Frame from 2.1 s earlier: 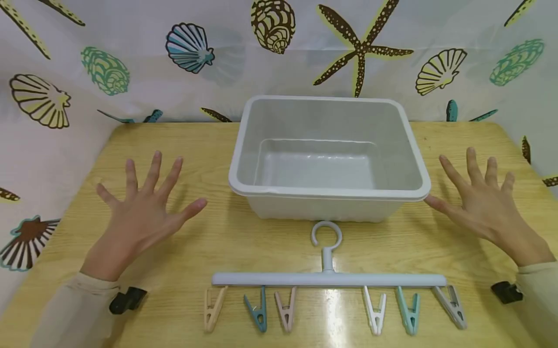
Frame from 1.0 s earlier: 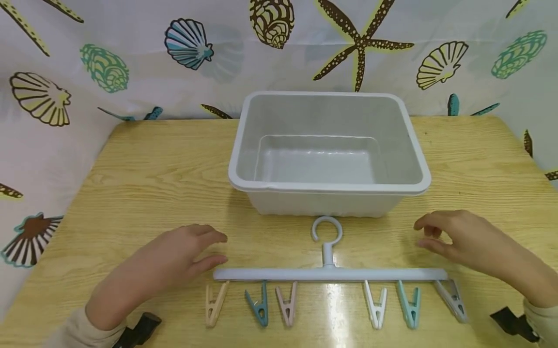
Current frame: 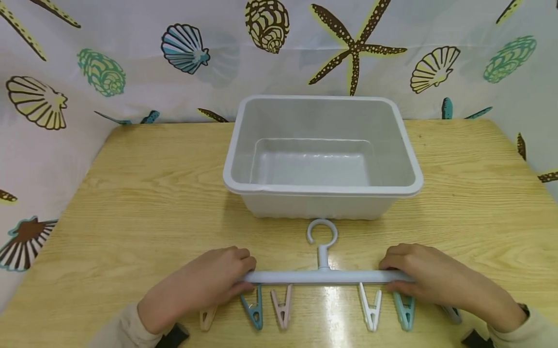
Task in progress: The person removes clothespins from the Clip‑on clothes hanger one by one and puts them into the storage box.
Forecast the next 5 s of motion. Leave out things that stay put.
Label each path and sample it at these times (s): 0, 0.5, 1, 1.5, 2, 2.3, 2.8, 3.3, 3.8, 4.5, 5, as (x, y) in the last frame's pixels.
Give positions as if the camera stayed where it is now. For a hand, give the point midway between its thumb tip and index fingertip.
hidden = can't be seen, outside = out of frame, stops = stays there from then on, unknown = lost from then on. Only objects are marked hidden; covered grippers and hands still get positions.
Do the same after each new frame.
pale blue clip-on clothes hanger: (323, 276) (324, 279) (323, 279) (325, 274) (323, 246) (320, 225) (316, 192) (315, 154) (303, 133) (295, 138) (287, 138)
gray clothespin: (455, 314) (453, 316) (455, 316) hidden hidden hidden (434, 210) (435, 179) (424, 148) (429, 154) (449, 158)
mint green clothespin: (405, 311) (405, 312) (406, 312) (399, 294) (396, 258) (393, 242) (388, 212) (389, 184) (381, 154) (381, 156) (374, 160)
white clothespin: (371, 308) (370, 310) (371, 310) (369, 293) (366, 259) (369, 220) (355, 211) (353, 180) (341, 155) (338, 157) (331, 161)
left hand: (241, 273) (238, 276) (233, 276) (232, 274) (229, 241) (213, 221) (221, 191) (223, 153) (217, 133) (216, 137) (209, 140)
right hand: (357, 271) (358, 271) (360, 271) (368, 268) (372, 242) (368, 219) (371, 185) (371, 154) (397, 120) (380, 156) (395, 160)

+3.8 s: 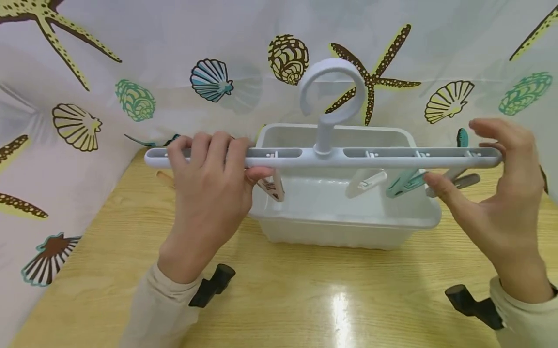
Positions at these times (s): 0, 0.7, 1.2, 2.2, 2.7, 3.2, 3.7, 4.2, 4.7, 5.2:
pale blue clip-on clothes hanger: (323, 159) (314, 163) (306, 163) (297, 165) (295, 164) (292, 161) (289, 161) (296, 178) (297, 191) (297, 190)
gray clothespin: (452, 182) (448, 182) (469, 188) (464, 184) (461, 182) (458, 178) (462, 174) (462, 168) (423, 172) (391, 165)
mint green clothespin: (405, 183) (403, 184) (397, 188) (388, 189) (380, 187) (377, 185) (373, 184) (377, 207) (367, 215) (375, 214)
white clothespin: (364, 183) (361, 184) (354, 187) (345, 189) (341, 187) (338, 185) (335, 185) (338, 204) (335, 213) (339, 212)
left hand: (245, 158) (242, 162) (235, 164) (226, 169) (219, 166) (221, 166) (218, 165) (224, 175) (223, 185) (221, 186)
right hand: (418, 150) (399, 182) (415, 187) unknown

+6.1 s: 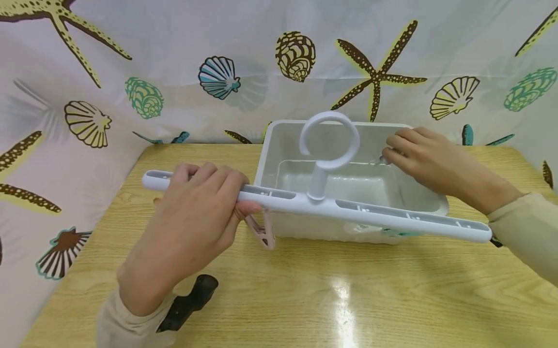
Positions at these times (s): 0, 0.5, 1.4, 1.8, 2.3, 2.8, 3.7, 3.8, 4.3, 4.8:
pale blue clip-on clothes hanger: (316, 205) (317, 197) (318, 175) (326, 165) (333, 171) (326, 171) (334, 175) (333, 173) (331, 171) (328, 170)
gray clothespin: (383, 160) (362, 203) stops
mint green clothespin: (398, 232) (395, 223) (413, 195) (426, 186) (429, 192) (427, 199) (444, 189) stops
white clothespin: (361, 229) (361, 220) (371, 195) (378, 185) (384, 191) (374, 190) stops
left hand: (238, 196) (241, 192) (245, 178) (250, 170) (258, 173) (252, 175) (258, 184) (258, 182) (255, 179) (253, 178)
right hand: (368, 156) (362, 161) (403, 176) (399, 188) (393, 189) (389, 197) (413, 185) stops

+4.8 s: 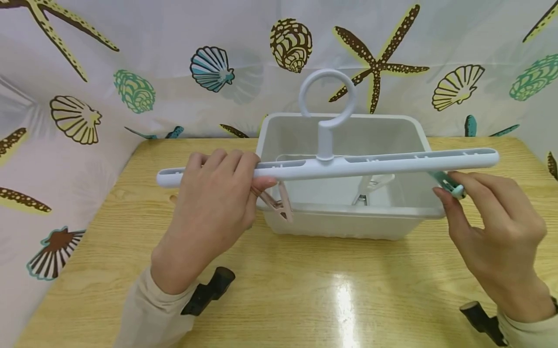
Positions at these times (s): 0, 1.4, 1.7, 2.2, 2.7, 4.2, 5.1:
mint green clothespin: (448, 184) (454, 168) (449, 146) (427, 126) (418, 119) (399, 111) (382, 113)
white clothespin: (372, 184) (368, 187) (367, 189) (365, 189) (364, 191) (362, 194) (364, 196)
right hand: (417, 180) (430, 166) (426, 146) (406, 129) (396, 124) (375, 119) (355, 122)

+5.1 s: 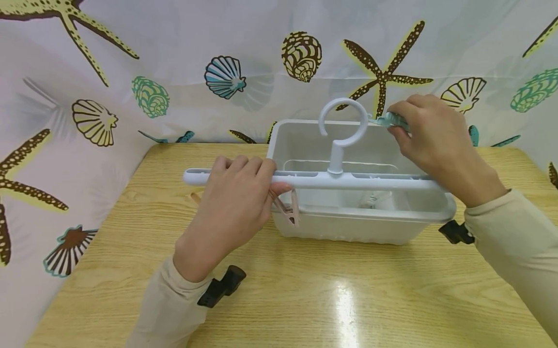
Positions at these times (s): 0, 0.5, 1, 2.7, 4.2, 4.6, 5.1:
pale blue clip-on clothes hanger: (335, 180) (335, 179) (335, 180) (332, 172) (351, 188) (350, 186) (346, 188)
mint green clothespin: (389, 121) hidden hidden (367, 202) stops
white clothespin: (373, 198) (374, 198) (374, 198) (375, 190) (404, 220) (414, 213) (423, 214)
right hand: (363, 129) (363, 129) (378, 131) unknown

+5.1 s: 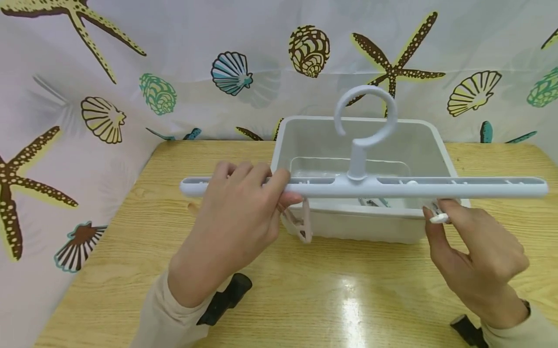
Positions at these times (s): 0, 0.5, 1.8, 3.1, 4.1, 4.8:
pale blue clip-on clothes hanger: (356, 186) (358, 180) (345, 172) (343, 172) (347, 177) (350, 180)
white clothespin: (437, 213) (440, 206) (417, 200) (412, 203) (443, 168) (446, 135)
left hand: (275, 186) (274, 187) (263, 180) (263, 178) (270, 182) (273, 185)
right hand: (405, 202) (411, 197) (397, 198) (392, 206) (419, 173) (425, 137)

